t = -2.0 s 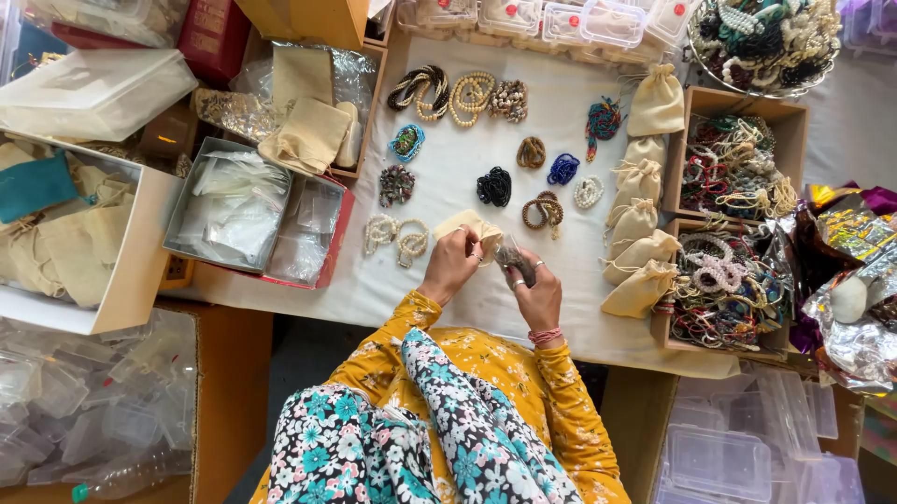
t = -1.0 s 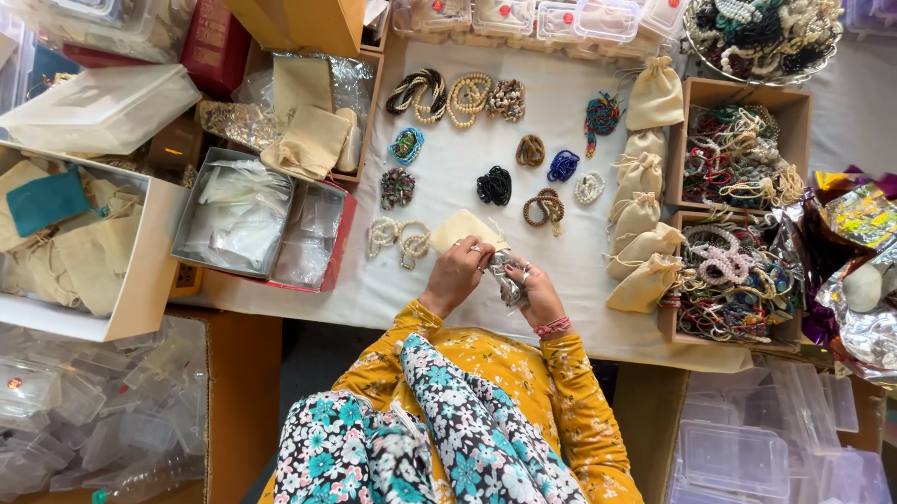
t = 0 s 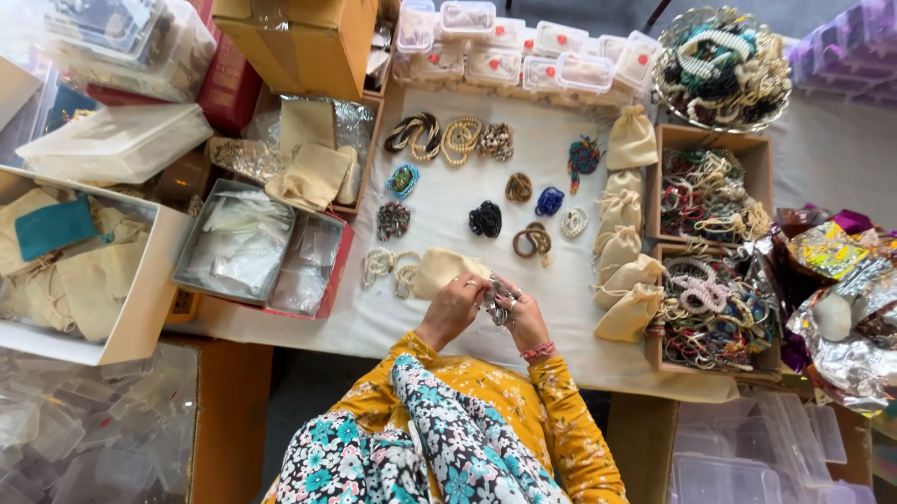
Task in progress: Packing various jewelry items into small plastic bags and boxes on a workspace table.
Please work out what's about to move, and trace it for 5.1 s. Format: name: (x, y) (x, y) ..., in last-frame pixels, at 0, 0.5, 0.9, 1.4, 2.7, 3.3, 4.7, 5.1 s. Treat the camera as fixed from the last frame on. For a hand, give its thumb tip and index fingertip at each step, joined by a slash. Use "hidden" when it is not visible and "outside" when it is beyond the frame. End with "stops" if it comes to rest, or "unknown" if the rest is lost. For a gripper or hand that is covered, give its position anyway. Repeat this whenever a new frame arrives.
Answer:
cream drawstring pouch: (446, 272) (444, 266) (442, 267) (442, 274) (434, 268) (455, 256) (453, 279) (448, 278)
left hand: (483, 294)/(487, 287) (473, 275)/(469, 263) (479, 285)/(480, 278) (478, 284)/(474, 264) (470, 270)/(471, 265) (484, 279)/(485, 268) (493, 299)/(499, 272) (492, 299)/(497, 270)
right hand: (500, 297)/(493, 277) (487, 300)/(486, 282) (489, 295)/(490, 286) (503, 286)/(494, 267) (488, 317)/(475, 282) (496, 296)/(486, 275) (493, 300)/(485, 295) (486, 311)/(476, 293)

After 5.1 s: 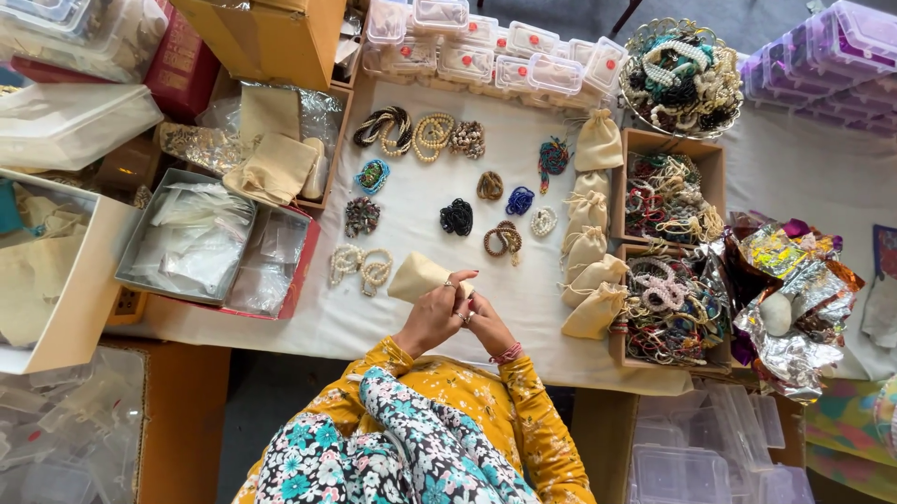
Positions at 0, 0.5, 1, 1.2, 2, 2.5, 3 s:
cream drawstring pouch: (422, 279) (424, 291) (444, 323) (441, 320) (440, 307) (440, 306) (451, 305)
left hand: (467, 300)/(472, 271) (472, 304)/(477, 280) (458, 295)/(454, 293) (452, 292)/(453, 293) (422, 282)/(427, 277) (429, 280)/(430, 279) (409, 263)/(406, 268)
right hand: (459, 312)/(450, 294) (461, 308)/(457, 310) (466, 315)/(455, 312) (463, 305)/(453, 300) (463, 302)/(478, 289) (478, 299)/(484, 298) (511, 294)/(510, 290)

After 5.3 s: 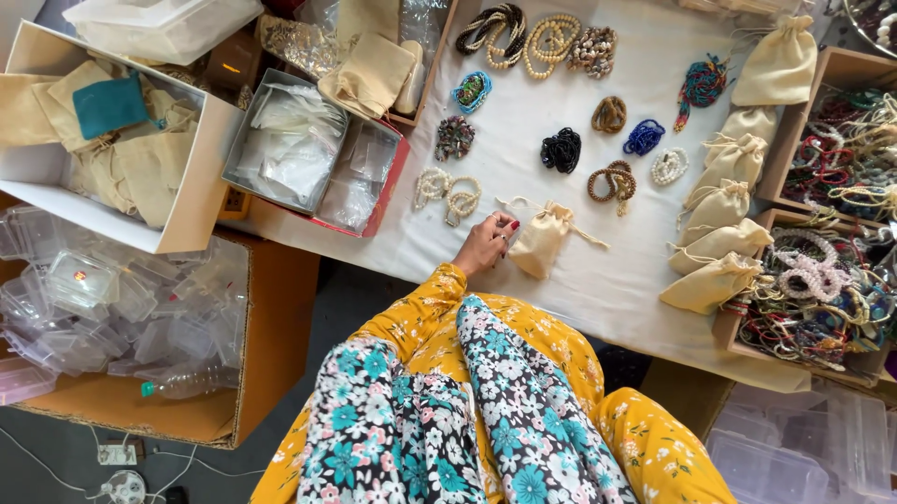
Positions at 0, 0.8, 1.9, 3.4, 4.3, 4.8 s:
cream drawstring pouch: (541, 241) (555, 272) (766, 91) hidden hidden hidden
left hand: (515, 227)/(513, 227) (535, 289)/(538, 270) (507, 240)/(510, 255) (151, 347)/(136, 350) (137, 279)/(44, 298) (242, 301)/(213, 293)

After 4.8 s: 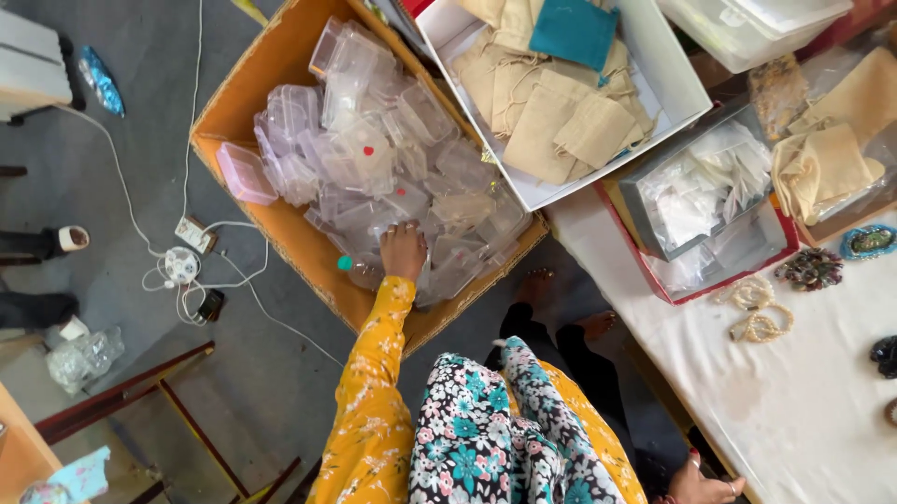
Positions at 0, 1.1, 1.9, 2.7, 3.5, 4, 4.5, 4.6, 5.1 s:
small clear plastic box with hinged lid: hidden hidden hidden hidden (462, 244) (577, 285) outside outside (871, 470)
stack of clear plastic boxes with red sticker: (399, 202) (387, 228) (378, 244) (392, 258) (355, 271) (497, 253) (809, 213) (772, 195) (857, 208)
left hand: (421, 232)/(407, 209) (452, 229)/(443, 214) (423, 241)/(412, 220) (466, 239)/(447, 213) (357, 280)/(338, 264) (467, 269)/(451, 226) (785, 186)/(759, 174) (773, 166)/(737, 164) (782, 428)/(815, 357)
right hand: (694, 449)/(744, 480) (655, 424)/(694, 424) (621, 401)/(635, 381) (583, 362)/(584, 338) (475, 253)/(474, 231) (568, 310)/(576, 291) outside outside (810, 478)/(838, 474)

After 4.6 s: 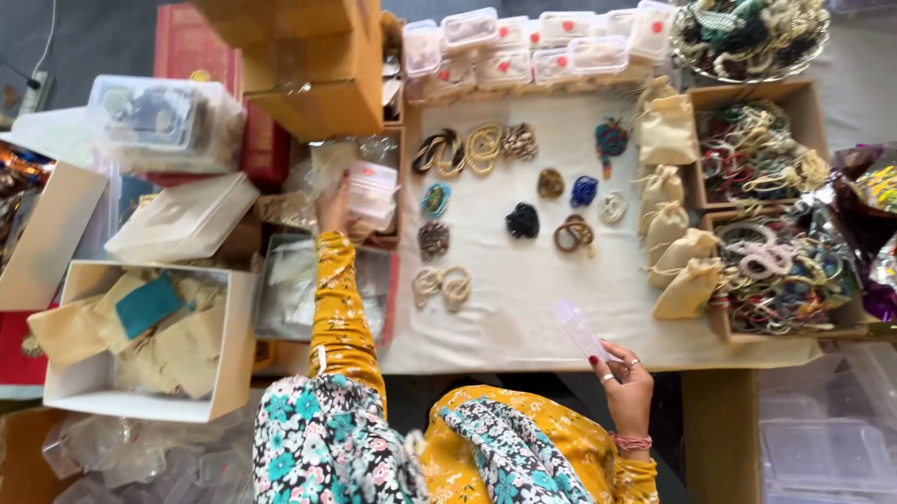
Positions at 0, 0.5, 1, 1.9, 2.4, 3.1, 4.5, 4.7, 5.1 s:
cream drawstring pouch: (687, 290) (687, 290) (687, 290) (621, 298) (522, 299) (518, 309) (517, 304) (531, 315) (517, 305)
small clear plastic box with hinged lid: (580, 332) (541, 273) (533, 281) (515, 270) stops
stack of clear plastic boxes with red sticker: (359, 190) (342, 182) stops
left hand: (346, 173)/(343, 185) (510, 296)/(474, 240) (526, 327)/(519, 266) (516, 312)/(480, 261) (517, 312)/(516, 299) (527, 333)/(528, 310) (511, 310)/(512, 292) (531, 325)/(529, 300) (521, 315)/(515, 295)
right hand: (593, 360)/(601, 342) (554, 301)/(558, 281) (555, 277)/(549, 273) (638, 304)/(645, 284) (540, 297)/(552, 277) (532, 315)/(531, 280) (544, 305)/(536, 312) (539, 317)/(529, 313) (541, 320)/(536, 294)

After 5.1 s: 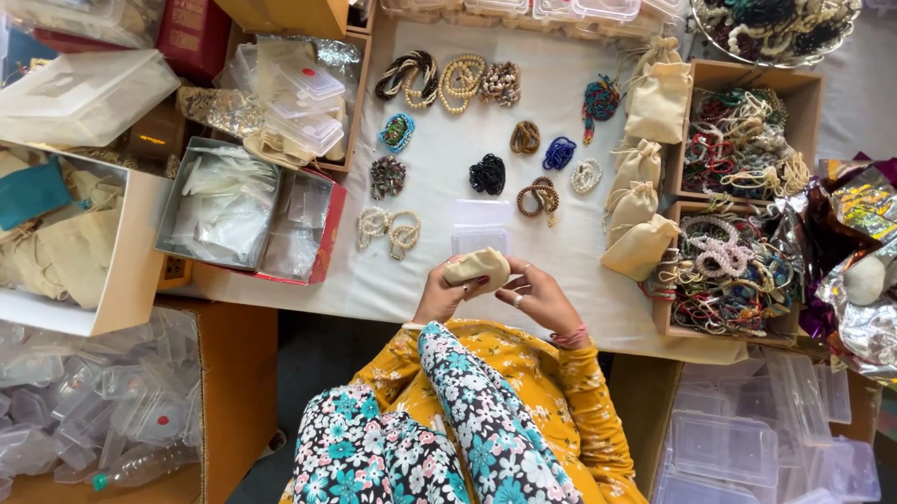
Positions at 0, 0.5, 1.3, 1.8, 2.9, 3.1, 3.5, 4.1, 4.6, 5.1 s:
cream drawstring pouch: (478, 270) (489, 248) (481, 256) (479, 259) (478, 265) (481, 263) (487, 258) (498, 249) (516, 270) (500, 265)
small clear plastic box with hinged lid: (479, 237) (486, 228) (476, 240) (477, 251) (479, 265) (485, 265) (481, 268) (501, 246) (520, 271) (501, 267)
left hand: (480, 281)/(478, 258) (487, 260)/(485, 233) (467, 244)/(438, 230) (458, 250)/(455, 238) (463, 261)/(461, 243) (470, 255)/(465, 247) (462, 253)/(465, 240) (480, 231)/(486, 211) (492, 276)/(499, 227) (479, 263)/(477, 226)
right hand: (499, 291)/(500, 262) (502, 258)/(507, 240) (494, 241)/(513, 226) (495, 239)/(490, 230) (494, 258)/(495, 241) (500, 257)/(498, 243) (492, 261)/(495, 245) (522, 235)/(520, 221) (545, 250)/(539, 237) (517, 306)/(527, 250)

